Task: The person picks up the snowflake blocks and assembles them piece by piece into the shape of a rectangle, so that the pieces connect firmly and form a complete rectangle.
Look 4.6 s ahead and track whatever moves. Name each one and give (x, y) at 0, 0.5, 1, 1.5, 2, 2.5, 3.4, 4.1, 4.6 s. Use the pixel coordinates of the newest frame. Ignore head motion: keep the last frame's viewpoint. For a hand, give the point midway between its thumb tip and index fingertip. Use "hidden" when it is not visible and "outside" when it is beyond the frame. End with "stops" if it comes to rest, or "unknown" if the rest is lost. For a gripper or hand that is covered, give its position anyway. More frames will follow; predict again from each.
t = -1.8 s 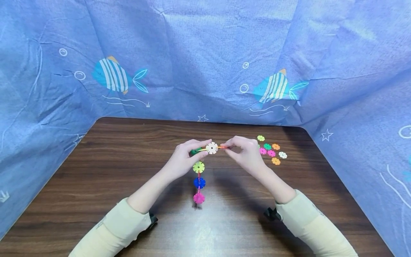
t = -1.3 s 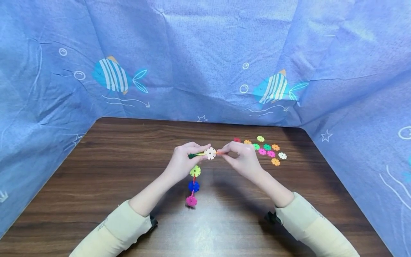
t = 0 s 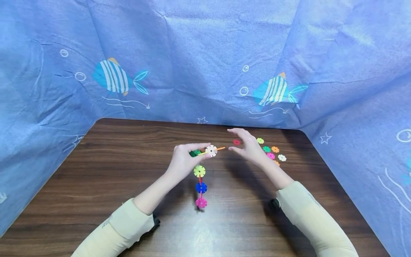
red snowflake block: (236, 142) (236, 142) (237, 144) (237, 145) (236, 147) (236, 139) (229, 144) (225, 147) (224, 143)
left hand: (211, 150) (209, 150) (207, 149) (205, 149) (203, 149) (204, 149) (207, 150) (207, 151) (211, 151)
right hand: (229, 139) (234, 142) (235, 145) (236, 145) (235, 147) (234, 140) (227, 142) (222, 148) (221, 143)

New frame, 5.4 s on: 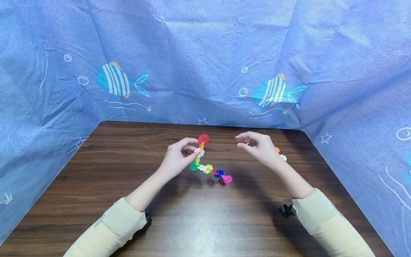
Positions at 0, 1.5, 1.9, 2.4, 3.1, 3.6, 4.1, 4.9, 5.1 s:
multicolored snowflake block assembly: (204, 167) (199, 178) (200, 179) (204, 179) (208, 178) (208, 176) (209, 175) (211, 177) (211, 179)
orange snowflake block: (202, 146) (187, 159) (188, 160) (193, 160) (195, 160) (197, 159) (198, 157) (202, 160) (202, 160)
red snowflake block: (204, 138) (188, 154) (188, 154) (193, 154) (195, 154) (197, 154) (199, 152) stops
orange snowflake block: hidden (275, 164) (274, 164) (267, 155) (248, 143) (234, 142) (220, 148) (209, 154) (208, 155)
left hand: (199, 148) (187, 159) (188, 159) (192, 159) (194, 156) (196, 154) (197, 153) (199, 154) (200, 155)
right hand: (238, 142) (276, 163) (276, 162) (270, 155) (250, 143) (235, 141) (220, 147) (210, 155) (209, 156)

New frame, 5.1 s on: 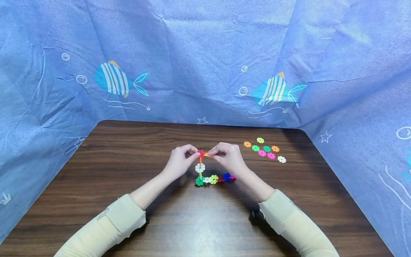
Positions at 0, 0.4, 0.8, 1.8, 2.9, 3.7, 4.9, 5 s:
orange snowflake block: (247, 144) (247, 144) (247, 144) (247, 144) (246, 146) (243, 142) (220, 153) (219, 155)
right hand: (209, 155) (211, 156) (209, 156) (238, 143) (247, 146) (245, 143) (221, 155) (219, 156)

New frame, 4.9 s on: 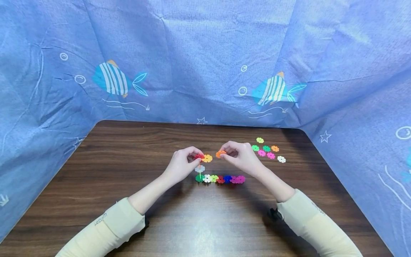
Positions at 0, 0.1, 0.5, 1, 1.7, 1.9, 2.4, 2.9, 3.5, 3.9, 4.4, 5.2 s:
orange snowflake block: (220, 153) (219, 155) (216, 157) (216, 159) (213, 159) stops
light green snowflake block: (255, 148) (255, 148) (255, 148) (255, 148) (255, 148) (255, 148) (255, 148) (255, 148) (255, 149) (255, 149) (251, 147) (245, 143)
right hand: (221, 155) (219, 157) (215, 159) (215, 160) (214, 158) (221, 156) (244, 148) (254, 146) (255, 148) (255, 148) (252, 146) (243, 140)

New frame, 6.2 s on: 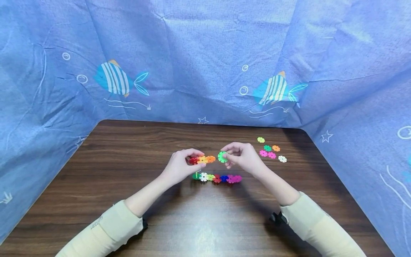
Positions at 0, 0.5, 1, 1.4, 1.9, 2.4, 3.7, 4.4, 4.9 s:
light green snowflake block: (223, 157) (221, 158) (218, 161) (219, 162) (219, 163) (219, 161) (214, 159) stops
right hand: (222, 155) (220, 157) (218, 159) (218, 159) (219, 160) (223, 158) (266, 149) (263, 154) (263, 154)

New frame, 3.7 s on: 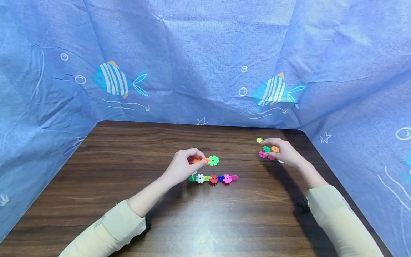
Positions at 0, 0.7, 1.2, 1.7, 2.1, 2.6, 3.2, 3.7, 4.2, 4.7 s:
pink snowflake block: (263, 154) (263, 154) (263, 153) (262, 151) (259, 147) (250, 144) (237, 147) (225, 156) (223, 157) (222, 158)
right hand: (265, 149) (263, 154) (262, 155) (262, 153) (259, 149) (250, 145) (236, 148) (224, 158) (222, 159) (220, 161)

